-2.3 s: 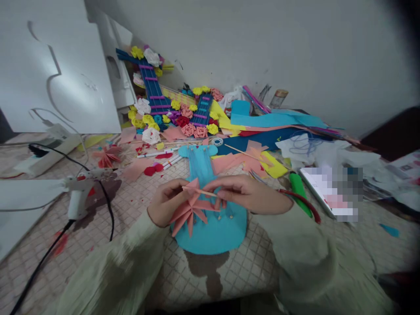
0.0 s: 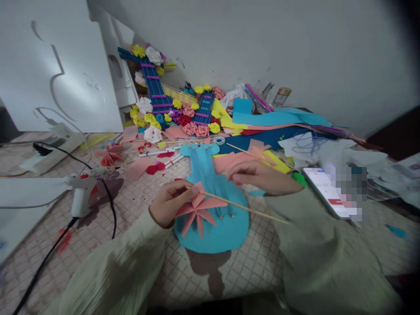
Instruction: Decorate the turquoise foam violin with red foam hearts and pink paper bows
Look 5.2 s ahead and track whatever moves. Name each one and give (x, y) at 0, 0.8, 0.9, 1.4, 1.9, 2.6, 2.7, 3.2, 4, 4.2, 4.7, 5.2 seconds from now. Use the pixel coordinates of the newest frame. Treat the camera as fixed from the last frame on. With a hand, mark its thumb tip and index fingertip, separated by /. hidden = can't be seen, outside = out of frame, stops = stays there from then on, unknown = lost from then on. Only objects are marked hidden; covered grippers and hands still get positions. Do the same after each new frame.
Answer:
pink folded paper bow: (196, 208) (197, 207) (197, 207) (198, 207) (197, 208) (198, 206) (198, 206) (197, 205) (197, 202) (196, 201) (196, 201) (199, 199)
thin pink paper strip: (244, 208) (208, 193) (208, 193) (210, 191) (204, 189) (204, 192) (205, 192) (202, 190) (202, 193) (202, 192) hidden hidden
left hand: (201, 188)/(198, 198) (199, 190)/(200, 196) (200, 191)/(200, 197) (200, 192)/(200, 198) (200, 191)/(199, 197) (199, 193)/(198, 196) (199, 193)/(198, 195) (199, 193)/(198, 194) (198, 196)/(197, 192) (197, 196)/(197, 193) (198, 195)/(198, 190) (202, 198)/(200, 189)
right hand: (236, 179)/(232, 182) (208, 198)/(205, 200) (208, 196)/(205, 198) (206, 196)/(204, 194) (206, 192)/(203, 193) (207, 195)/(207, 196) (207, 196)/(207, 196) (205, 194)/(205, 195) (206, 196)/(204, 193) (206, 195)/(204, 194) (206, 195)/(204, 192) (210, 190)/(206, 192)

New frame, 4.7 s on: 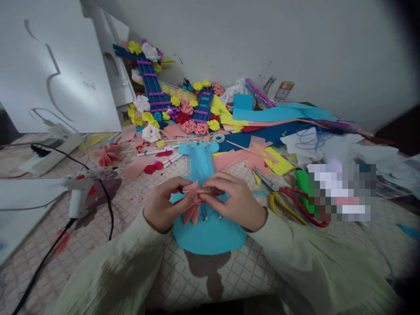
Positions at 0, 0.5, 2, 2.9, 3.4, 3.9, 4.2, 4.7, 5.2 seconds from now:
pink folded paper bow: (194, 202) (196, 200) (193, 200) (193, 199) (192, 197) (193, 194) (194, 200) (193, 197) (181, 194)
left hand: (195, 196)/(196, 190) (199, 199)/(197, 189) (195, 187)/(197, 191) (196, 187)/(197, 189) (202, 198)/(198, 194) (200, 197)/(199, 191) (201, 202)/(200, 192) (200, 194)/(200, 191) (180, 175)/(183, 178)
right hand: (203, 195)/(202, 192) (208, 190)/(203, 192) (204, 195)/(200, 194) (205, 195)/(201, 195) (206, 194)/(200, 194) (207, 193)/(202, 192) (207, 190)/(204, 192) (206, 193)/(202, 190) (315, 127)/(303, 137)

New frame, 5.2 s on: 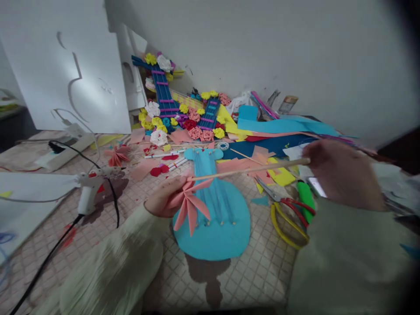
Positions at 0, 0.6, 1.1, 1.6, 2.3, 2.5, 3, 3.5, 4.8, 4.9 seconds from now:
pink folded paper bow: (188, 198) (198, 212) (199, 213) (202, 210) (204, 212) (203, 211) (202, 210) (200, 206) (197, 196) (197, 195)
thin pink paper strip: (249, 170) (262, 212) (260, 212) (258, 207) (258, 203) (258, 205) (253, 199) (241, 192) (214, 180) hidden
left hand: (188, 179)/(189, 182) (202, 194)/(201, 201) (202, 195)/(201, 204) (202, 195)/(196, 204) (204, 197)/(202, 204) (203, 195)/(202, 203) (203, 192)/(204, 201) (199, 189)/(201, 197) (196, 179)/(197, 189) (197, 176)/(198, 188)
right hand: (317, 143)/(306, 151) (210, 200)/(205, 196) (210, 203)/(204, 201) (210, 204)/(208, 201) (210, 205)/(210, 205) (209, 204)/(210, 205) (209, 201)/(207, 203) (217, 197)/(213, 189) (203, 184)/(207, 178) (201, 182)/(206, 177)

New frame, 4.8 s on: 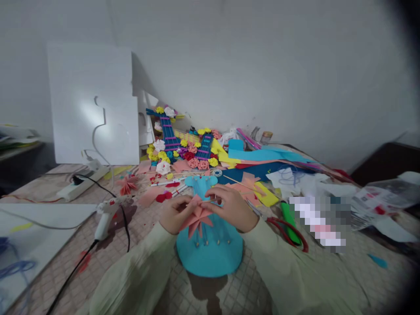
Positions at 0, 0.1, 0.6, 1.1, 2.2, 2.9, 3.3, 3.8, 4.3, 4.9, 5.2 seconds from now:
left hand: (197, 202)/(198, 210) (198, 200)/(199, 209) (207, 197)/(205, 209) (208, 213)/(204, 216) (205, 214)/(205, 218) (203, 215)/(204, 214) (203, 215)/(204, 214) (204, 217)/(204, 212) (205, 219)/(203, 214) (199, 208)/(200, 212) (199, 208)/(199, 212)
right hand: (202, 205)/(205, 201) (201, 204)/(204, 200) (208, 200)/(206, 200) (209, 206)/(207, 208) (208, 212)/(208, 214) (209, 214)/(209, 214) (209, 214)/(207, 215) (210, 213)/(208, 214) (209, 213)/(207, 214) (208, 216)/(206, 216) (207, 218)/(205, 218)

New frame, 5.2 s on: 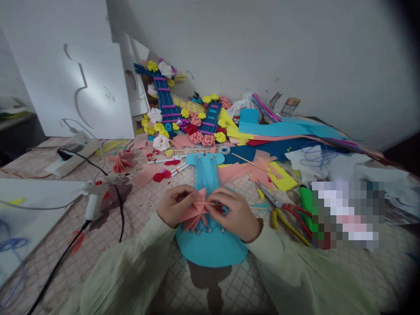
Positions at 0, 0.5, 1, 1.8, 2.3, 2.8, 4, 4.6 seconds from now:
white hot glue gun: (95, 198) (95, 198) (95, 198) (95, 198) (95, 198) (95, 198) (120, 264) (148, 270)
left hand: (199, 194)/(199, 199) (199, 193)/(198, 199) (198, 192)/(197, 199) (202, 194)/(202, 198) (207, 205)/(203, 195) (194, 209)/(191, 188) (140, 289)/(146, 275) (161, 312)/(186, 272)

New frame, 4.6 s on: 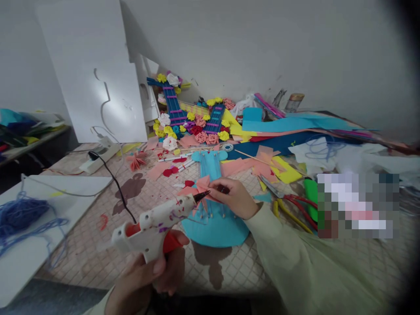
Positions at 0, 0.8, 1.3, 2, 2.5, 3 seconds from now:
white hot glue gun: (156, 227) (189, 235) (191, 236) (189, 235) (186, 234) (184, 234)
left hand: (165, 255)/(187, 237) (179, 235)/(184, 227) (181, 237)/(185, 231) (182, 235)/(184, 231) (178, 238)/(182, 233) (175, 238)/(180, 235)

